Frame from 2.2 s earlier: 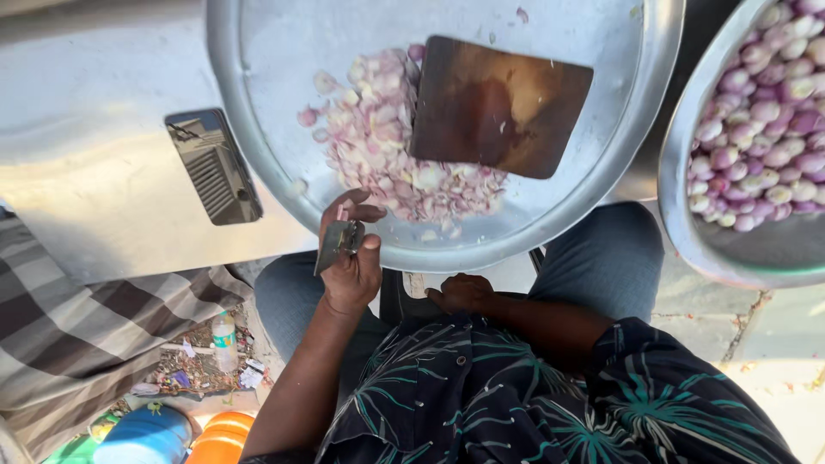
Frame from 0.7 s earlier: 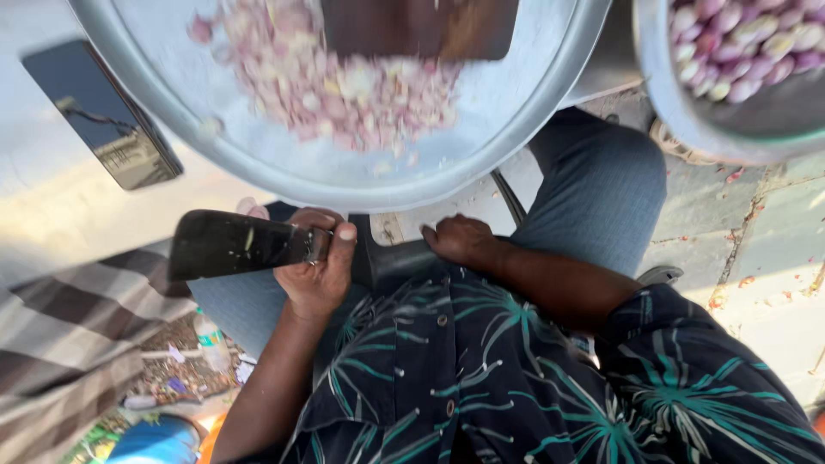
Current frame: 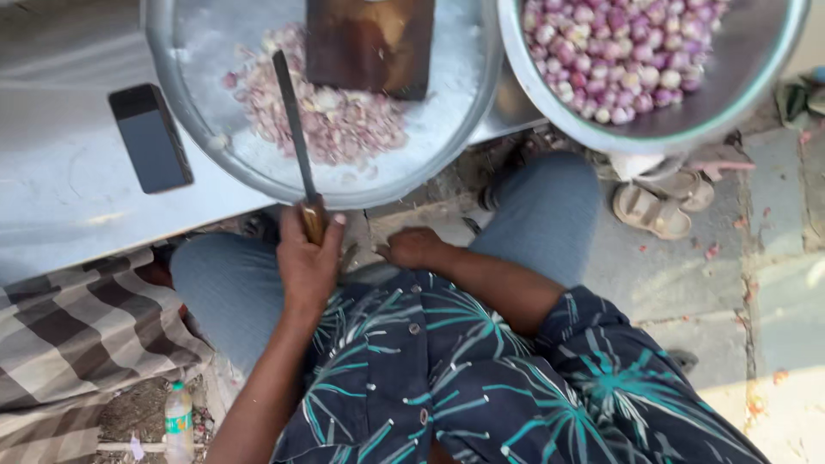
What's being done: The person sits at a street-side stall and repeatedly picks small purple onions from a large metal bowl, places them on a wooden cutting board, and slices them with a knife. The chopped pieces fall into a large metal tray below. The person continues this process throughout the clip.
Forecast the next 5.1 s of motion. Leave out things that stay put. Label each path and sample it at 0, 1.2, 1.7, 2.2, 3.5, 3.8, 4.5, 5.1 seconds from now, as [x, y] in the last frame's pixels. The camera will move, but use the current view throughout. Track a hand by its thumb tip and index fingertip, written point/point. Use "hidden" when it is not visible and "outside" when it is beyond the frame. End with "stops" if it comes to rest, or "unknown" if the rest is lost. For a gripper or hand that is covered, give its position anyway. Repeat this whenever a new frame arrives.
knife with wooden handle: [298, 144] [309, 122] [329, 125] [366, 113] [374, 107] [375, 93] [378, 106] [365, 95]
small purple onion: hidden hidden [420, 91] [379, 92] [376, 93] [369, 80] [368, 92] [371, 82]
left hand: [341, 220]/[318, 212] [350, 187]/[338, 187] [355, 184]/[344, 180] [374, 177]/[361, 174] [384, 170]/[369, 165] [385, 171]/[372, 165] [388, 170]/[376, 167] [374, 164]/[363, 152]

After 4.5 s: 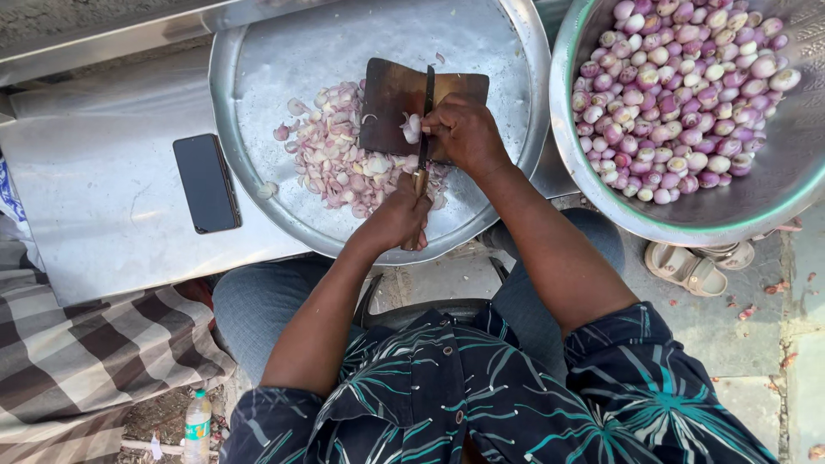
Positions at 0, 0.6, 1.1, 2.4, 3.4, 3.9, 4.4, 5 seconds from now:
knife with wooden handle: [425, 139] [413, 128] [397, 148] [420, 141] [351, 151] [388, 170] [398, 170] [404, 161]
small purple onion: [418, 126] [420, 117] [400, 140] [416, 122] hidden hidden hidden hidden
small purple onion: hidden hidden hidden hidden hidden hidden [527, 104] [425, 132]
left hand: [428, 198]/[417, 194] [415, 191]/[405, 179] [404, 215]/[388, 210] [426, 193]/[419, 190] [376, 216]/[359, 216] [398, 224]/[383, 225] [402, 230]/[390, 225] [409, 219]/[397, 217]
right hand: [431, 133]/[429, 127] [439, 139]/[429, 115] [405, 153]/[405, 154] [430, 131]/[425, 128] [447, 107]/[446, 86] [616, 125]/[624, 102] [534, 116]/[526, 89] [427, 139]/[426, 124]

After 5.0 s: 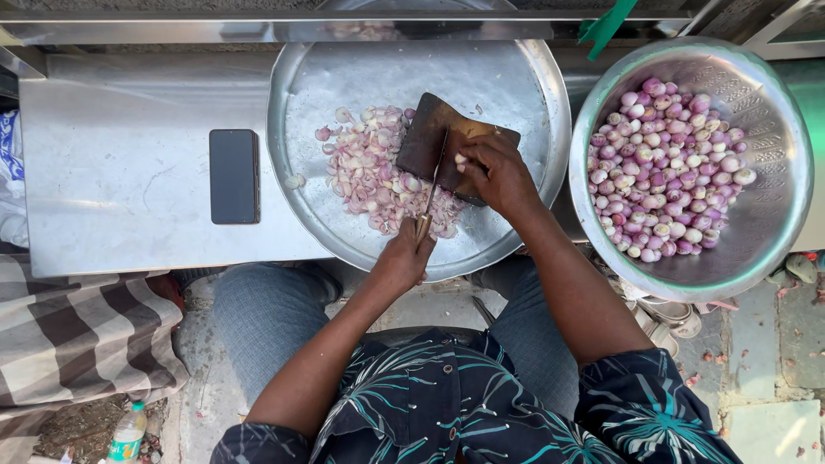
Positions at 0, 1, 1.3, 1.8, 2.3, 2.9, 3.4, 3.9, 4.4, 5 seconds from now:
knife with wooden handle: [436, 183] [456, 166] [462, 165] [464, 168] [441, 162] [457, 169] [458, 167] [460, 175] [391, 163] [399, 180]
left hand: [434, 237]/[420, 235] [451, 228]/[435, 221] [453, 227]/[438, 222] [456, 228]/[442, 223] [442, 220]/[425, 209] [451, 222]/[435, 216] [456, 224]/[443, 221] [458, 220]/[448, 217] [405, 223]/[389, 215] [403, 237]/[387, 237]
right hand: [462, 166]/[463, 153] [461, 156]/[466, 155] [465, 156]/[470, 153] [468, 157]/[469, 153] [470, 163]/[463, 153] [468, 163]/[470, 159] [469, 159]/[472, 156] [467, 161]/[469, 156] [477, 145]/[472, 132] [628, 183]/[630, 171]

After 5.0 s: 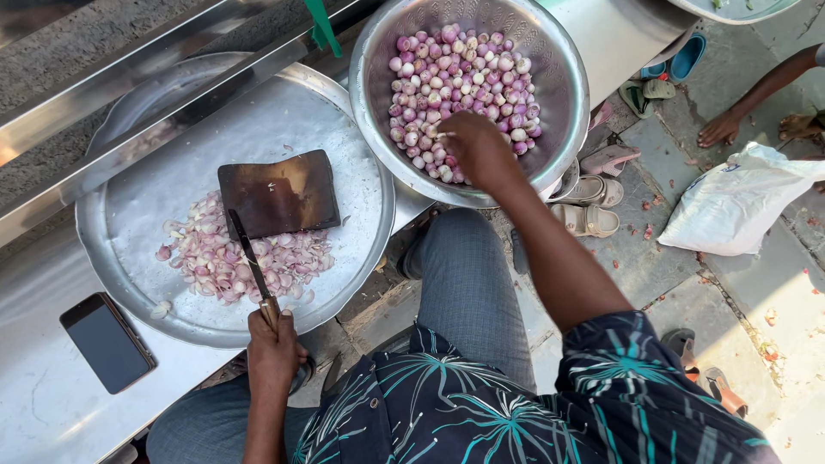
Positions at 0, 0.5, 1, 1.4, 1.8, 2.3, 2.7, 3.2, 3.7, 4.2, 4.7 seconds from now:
knife with wooden handle: [254, 268] [269, 262] [265, 262] [269, 259] [300, 234] [298, 226] [298, 229] [301, 220] [303, 219] [284, 226] [298, 223]
small purple onion: hidden hidden [389, 159] [347, 187] [308, 211] [302, 209] [301, 212] [296, 208] [295, 214] [287, 225] [295, 224]
left hand: [289, 314]/[279, 321] [295, 312]/[286, 319] [295, 306]/[287, 307] [299, 306]/[293, 304] [322, 278]/[314, 278] [322, 270]/[315, 274] [319, 280]/[310, 285] [324, 271]/[311, 275] [326, 273]/[314, 274] [315, 275]/[301, 276] [323, 275]/[309, 277]
right hand: [441, 147]/[436, 136] [488, 154]/[482, 139] [391, 166]/[386, 152] [288, 236]/[276, 226] [311, 215]/[299, 206] [306, 211]/[298, 206] [307, 211]/[302, 206] stops

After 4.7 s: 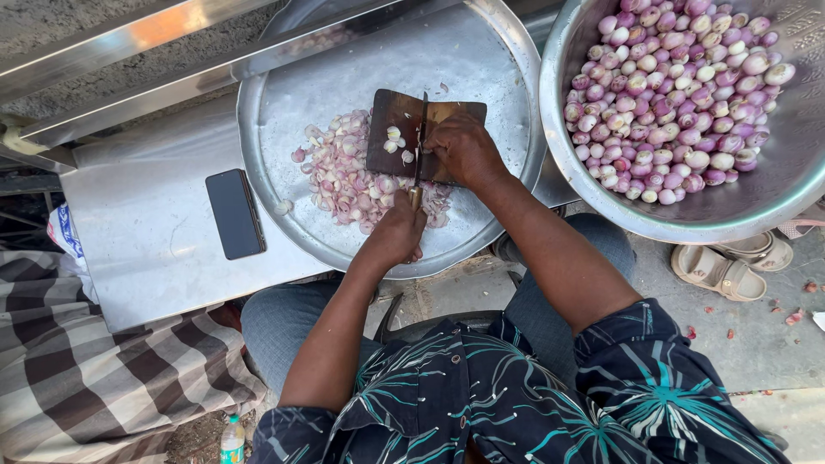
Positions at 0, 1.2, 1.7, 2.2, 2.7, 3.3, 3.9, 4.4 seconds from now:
knife with wooden handle: [420, 152] [367, 174] [373, 189] [382, 189] [398, 184] [402, 174] [415, 147] [416, 147]
small purple onion: hidden hidden hidden [681, 141] [592, 163] [430, 135] [424, 148] [424, 143]
left hand: [425, 211]/[409, 208] [388, 234]/[374, 234] [384, 242]/[372, 247] [391, 244]/[379, 245] [401, 235]/[385, 235] [406, 226]/[392, 225] [418, 205]/[405, 200] [417, 212]/[404, 208]
right hand: [432, 145]/[431, 144] [422, 161]/[419, 147] [600, 142]/[599, 128] [679, 152]/[685, 132] [593, 173]/[599, 148] [435, 144]/[434, 131] [425, 149]/[423, 139] [426, 147]/[426, 141]

